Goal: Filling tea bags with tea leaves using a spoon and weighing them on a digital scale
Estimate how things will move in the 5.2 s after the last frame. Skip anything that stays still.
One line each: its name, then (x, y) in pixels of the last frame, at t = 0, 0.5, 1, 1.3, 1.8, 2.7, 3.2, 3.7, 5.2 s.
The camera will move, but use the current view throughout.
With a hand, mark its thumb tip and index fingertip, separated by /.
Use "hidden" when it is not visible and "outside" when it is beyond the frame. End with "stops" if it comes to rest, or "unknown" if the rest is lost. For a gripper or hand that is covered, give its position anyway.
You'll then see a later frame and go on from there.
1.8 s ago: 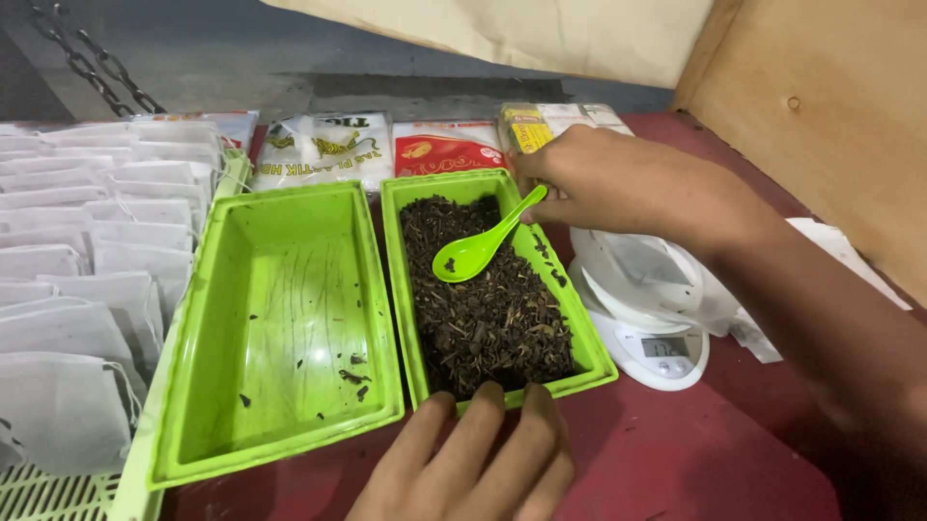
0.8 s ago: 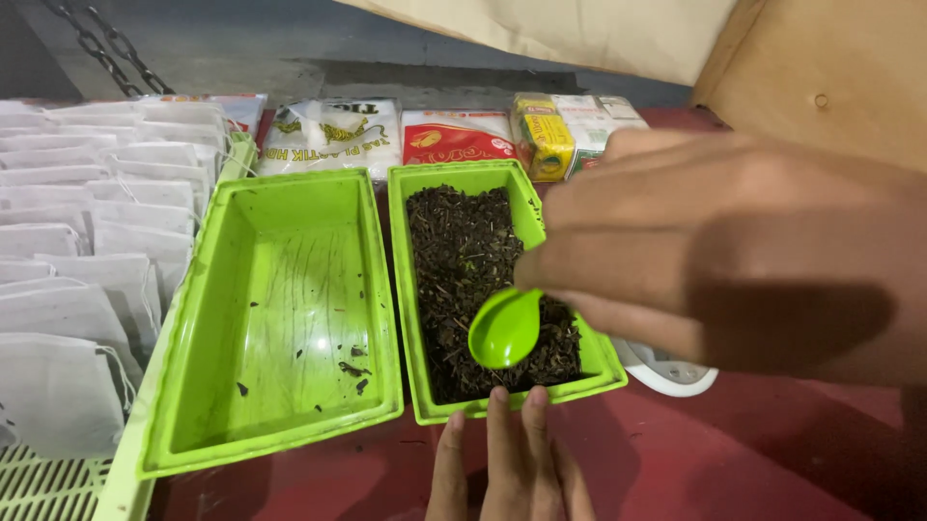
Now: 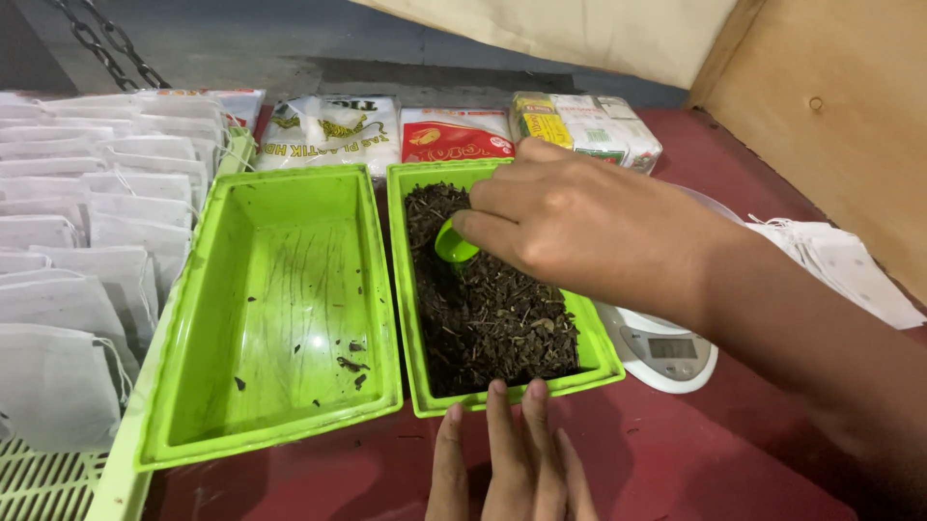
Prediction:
green plastic spoon: (458, 239) (447, 219) (460, 213) (522, 251) (552, 336) (505, 225) (481, 248) (471, 230) (538, 150)
left hand: (546, 452)/(551, 434) (556, 454)/(566, 438) (568, 461)/(574, 444) (563, 440)/(569, 437) (571, 446)/(566, 440) (558, 452)/(550, 420) (564, 426)/(549, 412) (558, 461)/(543, 418) (558, 447)/(551, 415)
right hand: (519, 226)/(476, 226) (480, 216)/(485, 241) (509, 212)/(487, 213) (565, 241)/(537, 212) (665, 364)/(588, 352) (567, 242)/(576, 242) (574, 257)/(554, 271) (539, 241)/(512, 250) (585, 135)/(615, 150)

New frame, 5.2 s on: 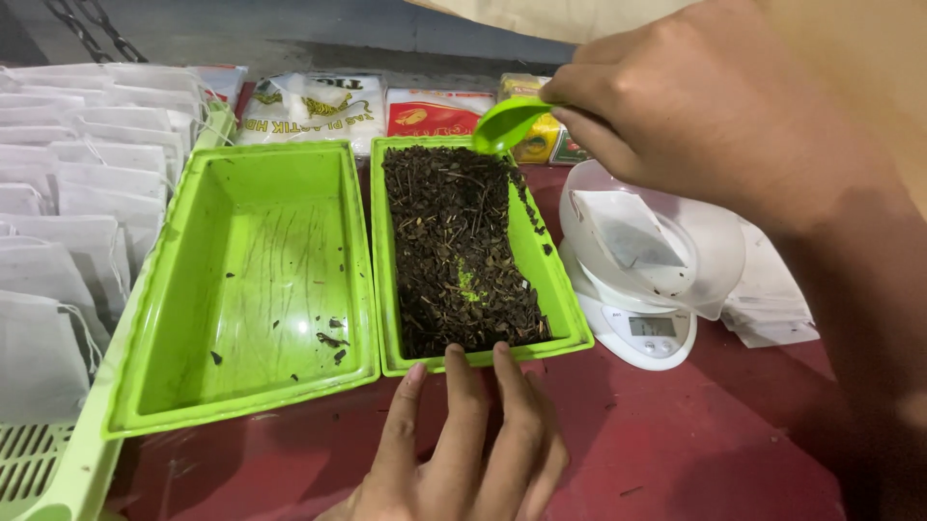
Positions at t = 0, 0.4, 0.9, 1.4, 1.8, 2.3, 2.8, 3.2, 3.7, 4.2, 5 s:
green plastic spoon: (516, 119) (504, 138) (521, 234) (482, 206) (534, 256) (514, 243) (508, 178) (480, 188) (489, 245) stops
white tea bag: (626, 232) (626, 232) (626, 232) (626, 232) (626, 232) (626, 232) (626, 232) (626, 232) (626, 232) (626, 232) (696, 166)
left hand: (525, 410)/(521, 381) (525, 421)/(518, 377) (518, 422)/(510, 370) (562, 440)/(504, 361) (540, 436)/(503, 362) (526, 400)/(507, 380) (524, 399)/(506, 378) (510, 417)/(506, 372) (527, 410)/(509, 375) (521, 418)/(507, 369) (518, 415)/(527, 379)
right hand: (563, 103)/(593, 120) (583, 109)/(558, 98) (576, 214)/(516, 189) (569, 213)/(518, 191) (565, 236)/(538, 218) (538, 234)/(534, 220) (549, 173)/(569, 164) (512, 173)/(508, 157) (567, 213)/(538, 182) (662, 225)/(620, 205) (707, 182)/(679, 153)

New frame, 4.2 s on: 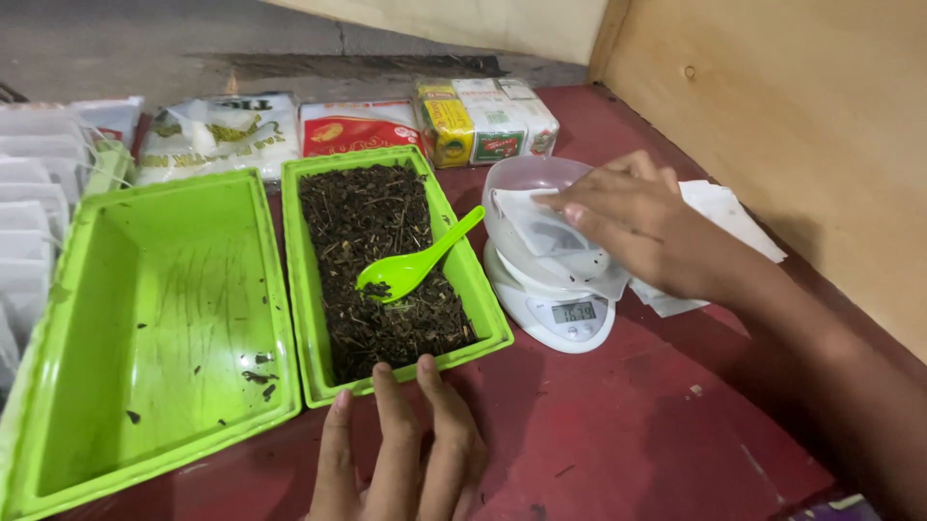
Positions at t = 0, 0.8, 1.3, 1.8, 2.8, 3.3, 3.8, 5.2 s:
white tea bag: (540, 226) (561, 176) (472, 337) (410, 331) outside outside hidden hidden
left hand: (454, 426)/(439, 380) (445, 426)/(454, 388) (431, 361)/(422, 283) (345, 335)/(353, 326) outside outside outside (645, 189)/(653, 162)
right hand: (572, 220)/(536, 204) (599, 180)/(569, 156) (520, 340)/(502, 335) (502, 367)/(458, 363) (447, 453)/(396, 458) (474, 429)/(412, 442) (626, 260)/(591, 244) (689, 178)/(685, 176)

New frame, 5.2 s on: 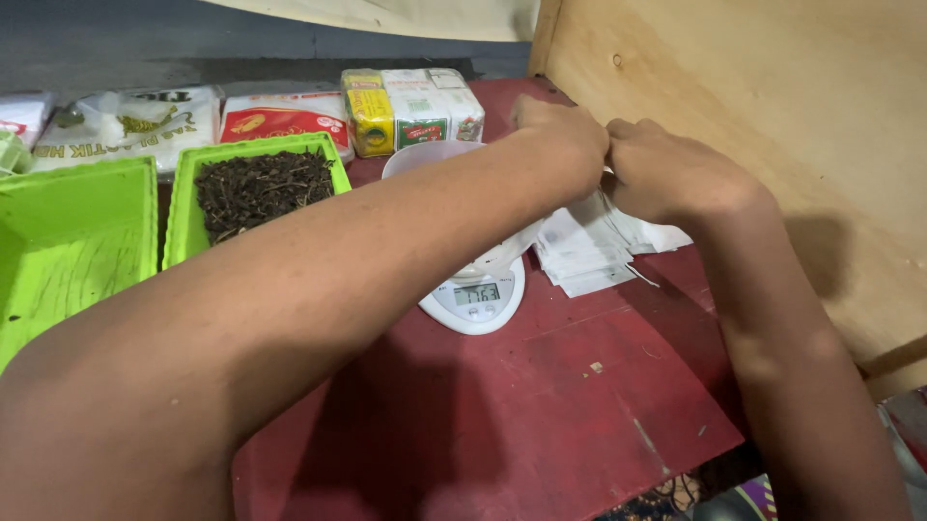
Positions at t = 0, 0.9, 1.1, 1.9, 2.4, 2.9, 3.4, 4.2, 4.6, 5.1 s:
green plastic spoon: (316, 260) (316, 260) (316, 260) (316, 260) (316, 260) (291, 247) (253, 111) (280, 223) (285, 229) (307, 177)
white tea bag: hidden (603, 173) (604, 168) (210, 162) (96, 188) (114, 181) (100, 169) (121, 179) (135, 192) (115, 184)
left hand: (573, 188)/(583, 160) (573, 159)/(587, 144) (589, 173)/(594, 150) (179, 143)/(137, 48) (43, 136)/(41, 119) (107, 168)/(52, 107) (54, 139)/(22, 107) (88, 144)/(92, 118) (107, 154)/(113, 148) (74, 131)/(104, 124)
right hand: (610, 176)/(610, 175) (632, 123)/(619, 93) (633, 80)/(618, 79) (534, 118)/(526, 120) (284, 219)/(314, 166) (303, 239)/(319, 203) (283, 54)/(306, 71) (281, 187)/(292, 198) (279, 196)/(295, 203) (306, 122)/(312, 137)

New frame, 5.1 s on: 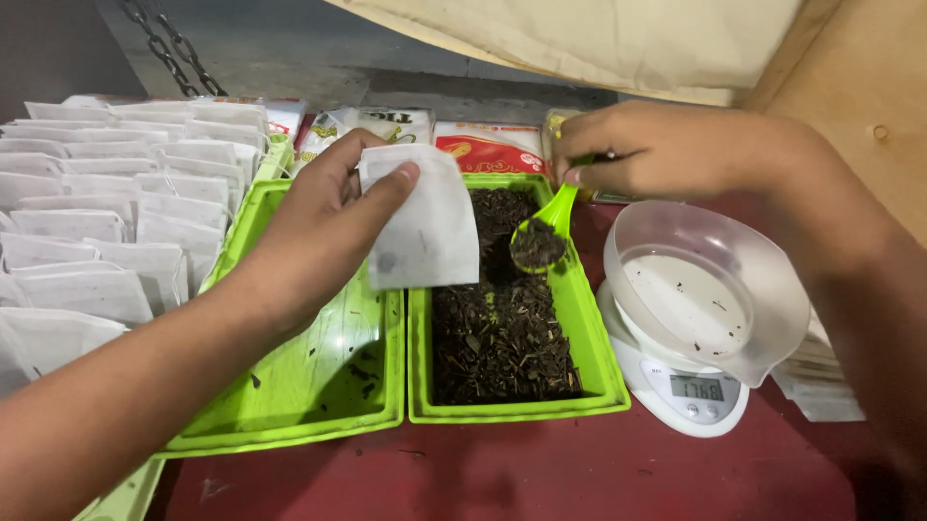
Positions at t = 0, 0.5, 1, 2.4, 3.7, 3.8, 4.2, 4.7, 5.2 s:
green plastic spoon: (549, 226) (552, 173) (525, 186) (465, 120) (513, 117) (513, 144) (513, 182) (507, 208) (510, 211)
white tea bag: (422, 219) (436, 281) (441, 289) (439, 221) (400, 235) (399, 241) (430, 235) (432, 246) (428, 220)
left hand: (416, 172)/(422, 163) (475, 252)/(441, 236) (473, 265)/(448, 231) (448, 195)/(451, 163) (437, 208)/(397, 205) (437, 213)/(385, 215) (439, 194)/(407, 211) (455, 242)/(436, 206) (426, 201)/(435, 199)
right hand: (573, 176)/(565, 188) (581, 116)/(579, 125) (548, 133)/(560, 142) (504, 94)/(516, 87) (562, 93)/(589, 106) (553, 121)/(580, 120) (533, 152)/(566, 152) (548, 199)/(525, 182) (536, 190)/(563, 185)

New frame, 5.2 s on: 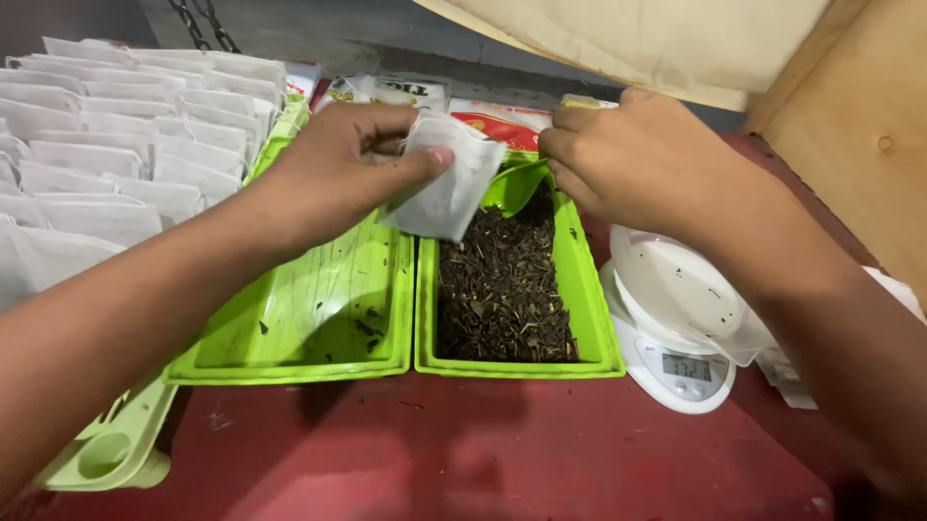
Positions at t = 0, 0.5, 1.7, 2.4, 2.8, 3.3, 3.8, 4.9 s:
green plastic spoon: (520, 184) (513, 223) (508, 180) (539, 179) (534, 195) (516, 199) (512, 233) (571, 104)
white tea bag: (443, 178) (439, 145) (418, 132) (428, 159) (433, 167) (432, 167) (432, 158) (464, 219)
left hand: (443, 158)/(452, 159) (436, 108)/(437, 133) (417, 86)/(418, 113) (452, 138)/(443, 140) (429, 114)/(425, 158) (430, 122)/(440, 158) (439, 132)/(455, 127) (486, 198)/(501, 186)
right hand: (548, 162)/(574, 161) (539, 214)/(530, 202) (554, 168)/(543, 147) (572, 153)/(594, 151) (561, 172)/(586, 162) (548, 177)/(546, 176) (538, 206)/(512, 209) (626, 70)/(594, 85)

